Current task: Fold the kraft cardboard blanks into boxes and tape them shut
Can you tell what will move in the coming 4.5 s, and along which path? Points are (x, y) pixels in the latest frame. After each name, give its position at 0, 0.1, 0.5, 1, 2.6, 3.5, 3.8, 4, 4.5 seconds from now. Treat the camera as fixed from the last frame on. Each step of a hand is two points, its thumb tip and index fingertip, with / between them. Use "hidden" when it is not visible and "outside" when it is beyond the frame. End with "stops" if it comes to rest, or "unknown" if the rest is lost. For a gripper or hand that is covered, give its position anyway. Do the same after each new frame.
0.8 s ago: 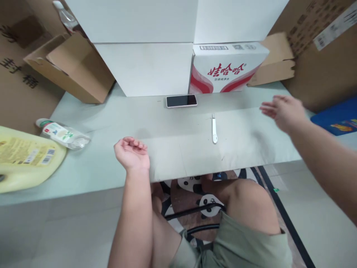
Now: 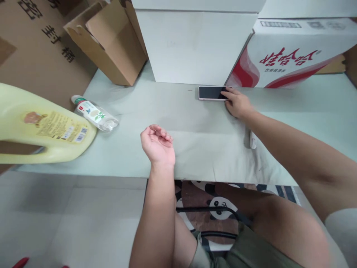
kraft cardboard box: (110, 45) (110, 45) (110, 45) (110, 45) (211, 139) (210, 145) (210, 141) (211, 140) (206, 113)
left hand: (149, 125)/(156, 130) (148, 125)/(156, 130) (141, 127)/(149, 132) (114, 139)/(122, 142) (181, 136)/(186, 123) (197, 132)/(188, 128) (194, 130)/(193, 120) (191, 129)/(194, 122) (174, 122)/(176, 120)
right hand: (226, 102)/(220, 93) (225, 101)/(218, 97) (225, 101)/(218, 97) (199, 103)/(193, 97) (269, 160)/(279, 147) (269, 168)/(305, 133) (268, 165)/(262, 148) (275, 165)/(275, 134) (272, 166)/(236, 140)

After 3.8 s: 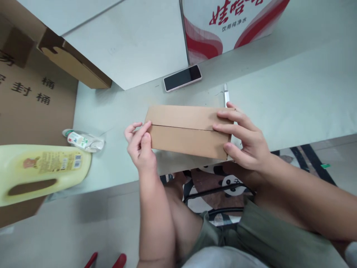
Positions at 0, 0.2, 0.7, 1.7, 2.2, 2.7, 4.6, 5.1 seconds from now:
kraft cardboard box: (189, 131) (189, 131) (177, 105) (188, 142) (195, 136) (199, 131) (144, 116) (179, 91)
white utility knife: (226, 96) (226, 96) (226, 96) (226, 96) (241, 100) (220, 164) (241, 101) (241, 101)
left hand: (147, 133)/(147, 123) (145, 133)/(149, 124) (132, 131)/(138, 126) (154, 140)/(156, 126) (155, 140)/(156, 126) (158, 143)/(157, 127) (116, 136)/(127, 121) (151, 129)/(154, 130)
right hand: (221, 146)/(210, 132) (222, 147)/(216, 115) (222, 147)/(194, 128) (223, 119)/(218, 119) (240, 107)/(237, 108) (234, 169)/(228, 176) (214, 130)/(211, 119) (209, 139)/(216, 108)

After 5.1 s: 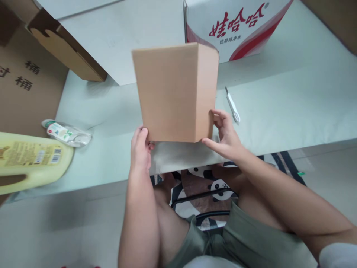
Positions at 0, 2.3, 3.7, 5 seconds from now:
kraft cardboard box: (176, 93) hidden (171, 99) (292, 3)
right hand: (202, 140)/(210, 111) (243, 106)/(244, 105) (223, 119)/(225, 121) (248, 121)/(245, 116)

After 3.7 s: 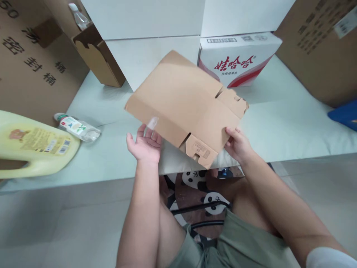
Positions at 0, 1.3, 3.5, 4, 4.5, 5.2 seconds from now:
kraft cardboard box: (187, 108) (273, 60) stops
kraft cardboard box: (100, 58) (100, 58) (173, 141) (173, 144) (176, 152) (161, 144)
left hand: (126, 131)/(144, 126) (132, 125)/(146, 129) unknown
right hand: (225, 127)/(225, 130) (242, 135)/(239, 130) (196, 166)/(183, 145) (192, 170)/(190, 146) (193, 173)/(198, 145) (198, 153)/(188, 142)

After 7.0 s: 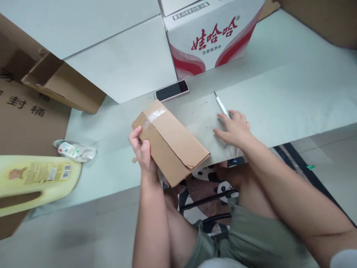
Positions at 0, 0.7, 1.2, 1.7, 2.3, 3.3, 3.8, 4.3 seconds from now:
kraft cardboard box: (169, 143) (184, 143) (202, 138) stops
white utility knife: (223, 108) (225, 109) (232, 114) (242, 122) (235, 131) (225, 138) (234, 136) hidden
left hand: (147, 142)/(140, 129) (162, 144)/(152, 131) (173, 145)/(168, 132) (163, 150)/(167, 132) (160, 149)/(172, 132) (162, 150)/(171, 134) stops
right hand: (215, 128)/(218, 116) (230, 111)/(230, 112) unknown

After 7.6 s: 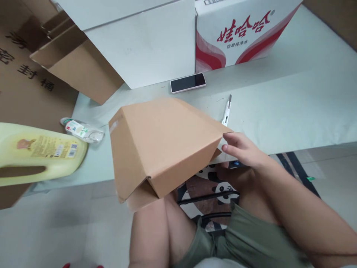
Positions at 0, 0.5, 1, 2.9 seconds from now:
kraft cardboard box: (165, 149) (173, 149) (200, 113) (191, 140)
right hand: (218, 146)/(208, 140) (219, 168)/(206, 138) (221, 135)/(235, 116) (262, 110)/(249, 120)

